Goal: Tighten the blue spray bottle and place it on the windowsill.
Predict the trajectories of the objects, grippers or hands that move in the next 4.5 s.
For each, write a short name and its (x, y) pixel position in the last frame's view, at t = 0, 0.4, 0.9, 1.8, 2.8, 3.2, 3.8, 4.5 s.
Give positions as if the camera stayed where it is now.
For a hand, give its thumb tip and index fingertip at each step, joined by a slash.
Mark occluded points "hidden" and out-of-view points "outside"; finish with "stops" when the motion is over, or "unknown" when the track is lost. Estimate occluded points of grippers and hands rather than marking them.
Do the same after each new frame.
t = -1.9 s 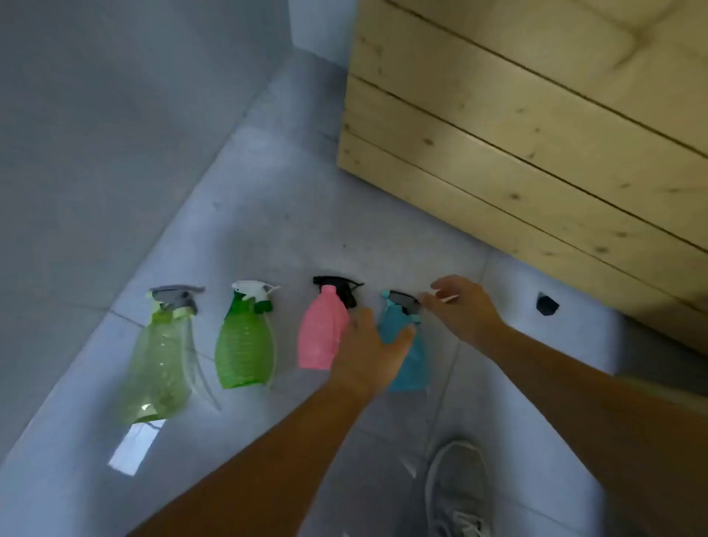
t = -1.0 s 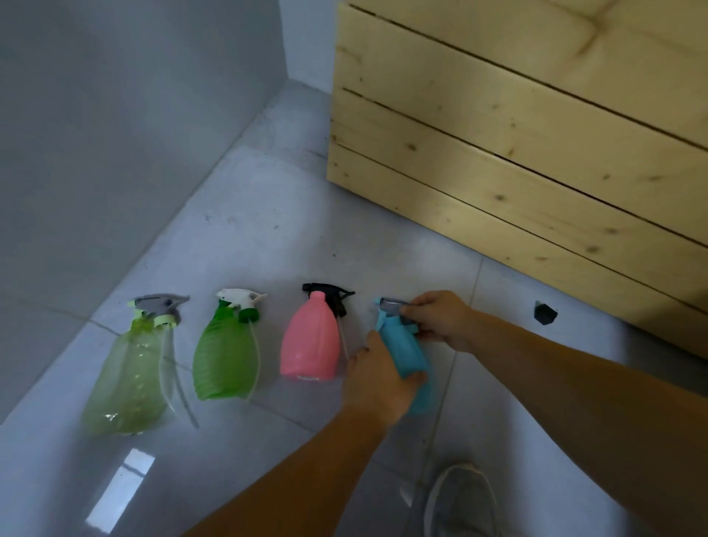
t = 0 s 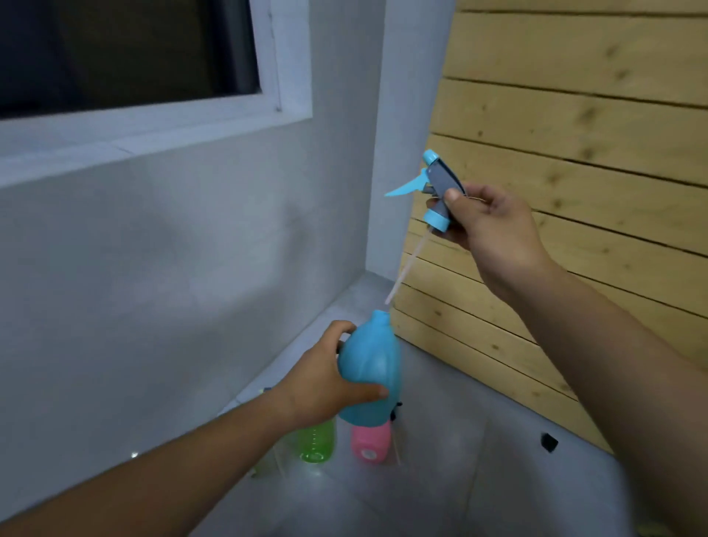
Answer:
blue plastic bottle body: (371, 369) (315, 379) (293, 381) (291, 375) (295, 378) (295, 372) (287, 362) (217, 171)
blue and gray spray head: (439, 185) (344, 230) (311, 262) (324, 260) (301, 260) (297, 255) (291, 236) (182, 46)
left hand: (390, 394)/(368, 331) (339, 405)/(317, 325) (320, 400)/(306, 325) (322, 386)/(312, 326) (319, 334)/(323, 330) (324, 345)/(308, 331) (310, 324)/(314, 308) (223, 168)/(209, 153)
right hand: (449, 191)/(445, 193) (358, 235)/(356, 235) (321, 275)/(319, 267) (317, 292)/(321, 275) (310, 284)/(304, 285) (312, 282)/(304, 276) (308, 268)/(300, 262) (241, 174)/(249, 145)

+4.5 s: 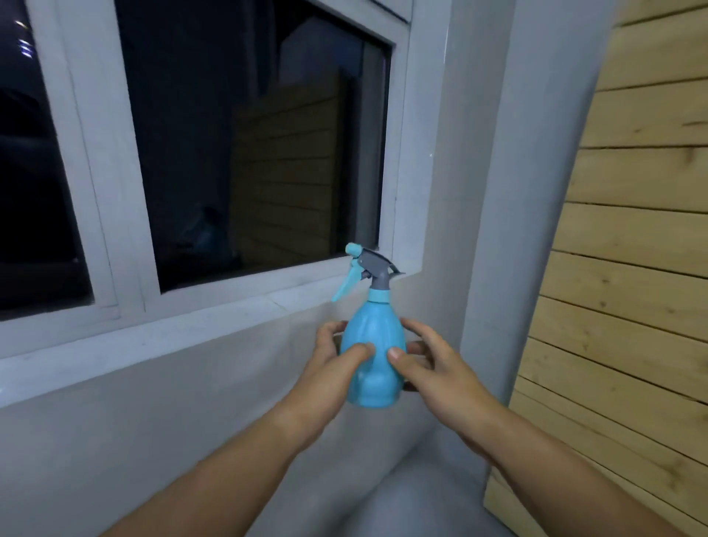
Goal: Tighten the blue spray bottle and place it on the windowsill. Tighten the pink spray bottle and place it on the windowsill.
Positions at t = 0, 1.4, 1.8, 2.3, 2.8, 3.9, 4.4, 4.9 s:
blue plastic bottle body: (374, 354) (333, 256) stops
blue and gray spray head: (372, 266) (330, 201) stops
black spray head: outside outside outside outside outside outside outside (554, 408)
left hand: (374, 346)/(358, 326) (330, 253)/(319, 247) (327, 252)/(301, 241) (388, 350)/(373, 347) outside outside outside outside
right hand: (388, 352)/(393, 322) (341, 256)/(352, 241) (347, 258)/(365, 240) (429, 368)/(433, 361) outside outside outside (556, 424)/(557, 428)

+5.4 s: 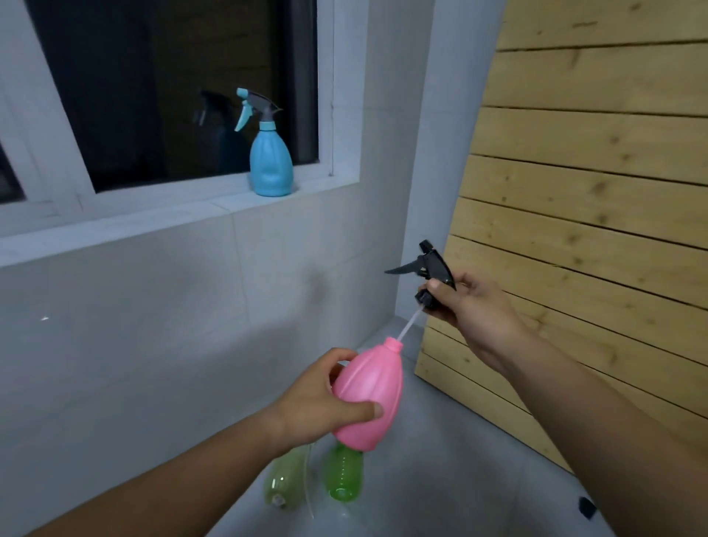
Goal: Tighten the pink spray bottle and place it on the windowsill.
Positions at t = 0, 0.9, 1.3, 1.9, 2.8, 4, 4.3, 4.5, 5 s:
pink plastic bottle body: (368, 396) (355, 376) (357, 377) (356, 378) (365, 385) (370, 395) (368, 397) (369, 396) (374, 397)
black spray head: (435, 269) (409, 296) (418, 291) (421, 289) (395, 297) (387, 306) stops
left hand: (378, 416)/(365, 363) (369, 368)/(381, 354) (360, 359)/(393, 379) (359, 358)/(395, 373) (391, 385)/(385, 359) (394, 379)/(390, 369) (395, 368)/(382, 367) (379, 378)/(387, 370) (383, 364)/(388, 375)
right hand: (430, 284)/(430, 282) (400, 330)/(395, 313) (410, 329)/(398, 307) (414, 330)/(404, 307) (390, 315)/(387, 323) (382, 322)/(382, 335) (379, 323)/(378, 335) (382, 324)/(381, 334) (388, 320)/(381, 334)

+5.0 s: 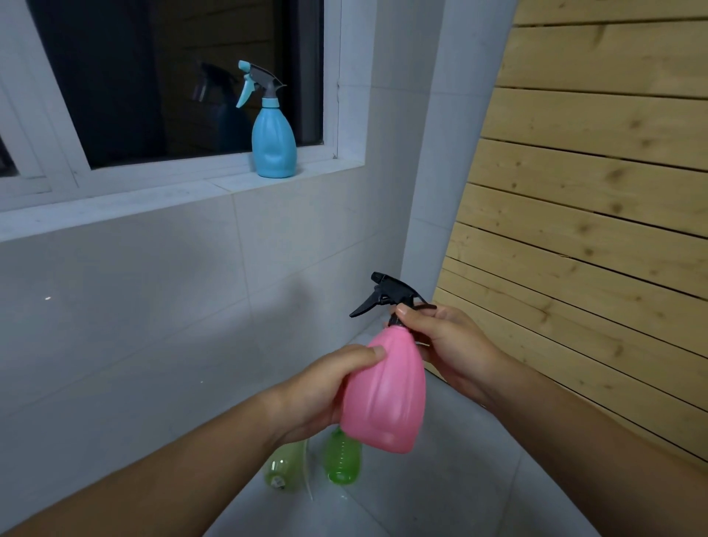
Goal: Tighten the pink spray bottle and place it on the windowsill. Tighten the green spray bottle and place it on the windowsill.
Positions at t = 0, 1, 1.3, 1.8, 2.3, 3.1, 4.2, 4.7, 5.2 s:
pink plastic bottle body: (385, 390) (370, 382) (350, 336) (260, 195) (226, 153) (222, 156) (217, 150) stops
black spray head: (393, 292) (389, 285) (337, 239) (219, 68) (179, 49) (183, 64) hidden hidden hidden
left hand: (388, 353)/(392, 364) (387, 352)/(377, 344) (348, 301)/(346, 304) (248, 166)/(245, 151) (216, 136)/(203, 118) (212, 142)/(192, 127) (332, 382)/(320, 378) (354, 430)/(331, 424) (357, 442)/(343, 444)
right hand: (393, 307)/(385, 322) (388, 304)/(380, 311) (368, 312)/(362, 298) (269, 180)/(267, 149) (232, 133)/(233, 119) (228, 141)/(236, 126) (359, 365)/(360, 365) (362, 412)/(369, 415) (351, 421)/(362, 419)

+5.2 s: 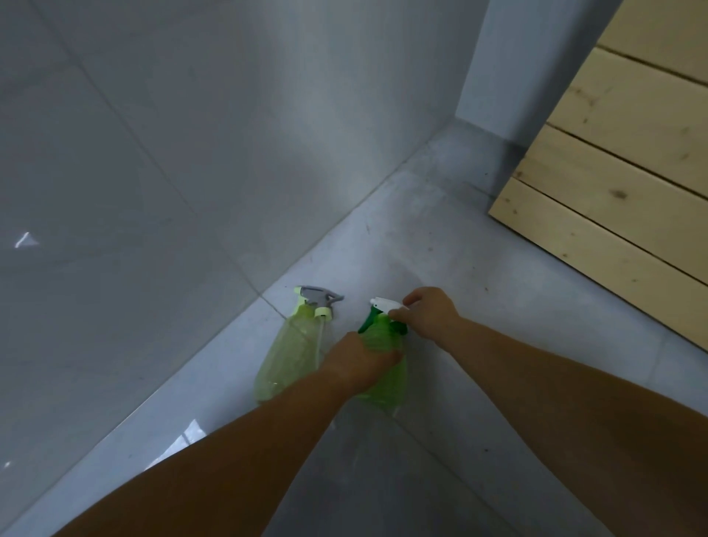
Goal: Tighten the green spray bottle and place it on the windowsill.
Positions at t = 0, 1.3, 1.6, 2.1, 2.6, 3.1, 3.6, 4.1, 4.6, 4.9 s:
ribbed green bottle body: (384, 368) (356, 455) hidden hidden hidden hidden hidden hidden hidden hidden
left hand: (399, 351)/(377, 350) (413, 472)/(343, 290) unknown

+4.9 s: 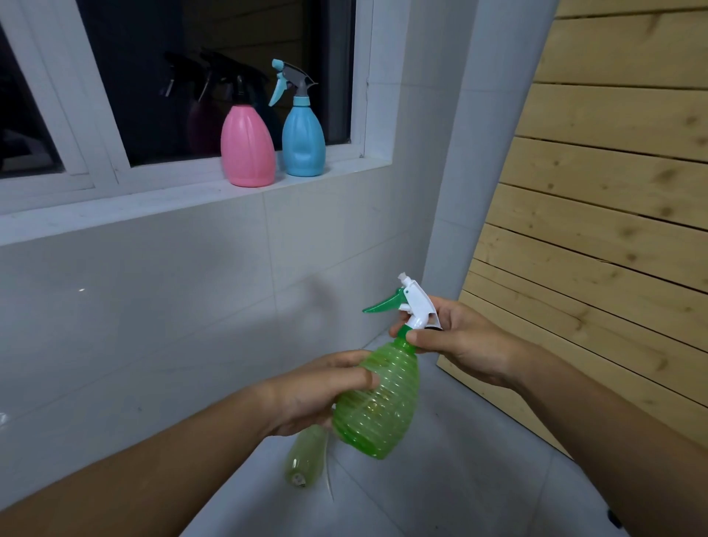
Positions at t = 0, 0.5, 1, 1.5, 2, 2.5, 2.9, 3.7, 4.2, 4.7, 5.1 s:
ribbed green bottle body: (378, 400) (369, 399) (370, 398) (368, 400) (374, 393) (378, 387) (378, 388) (374, 395) (376, 383) (374, 376) (362, 333)
white and green spray head: (417, 301) (412, 305) (416, 302) (414, 300) (404, 302) (408, 297) (404, 295) (389, 296) (396, 282) (400, 279) (365, 242)
left hand: (378, 385)/(395, 370) (387, 386)/(383, 374) (382, 376)/(394, 375) (372, 375)/(391, 387) (404, 389)/(391, 361) (405, 374)/(387, 364) (393, 372)/(395, 367) (388, 350)/(398, 366) (386, 344)/(394, 352) (389, 347)/(389, 341) (368, 303)/(367, 301)
right hand: (405, 337)/(395, 316) (406, 347)/(392, 323) (412, 347)/(396, 322) (412, 349)/(393, 323) (394, 336)/(387, 306) (399, 327)/(393, 307) (399, 328)/(391, 308) (390, 325)/(381, 315) (395, 315)/(387, 302) (395, 314)/(390, 302) (385, 306)/(388, 288)

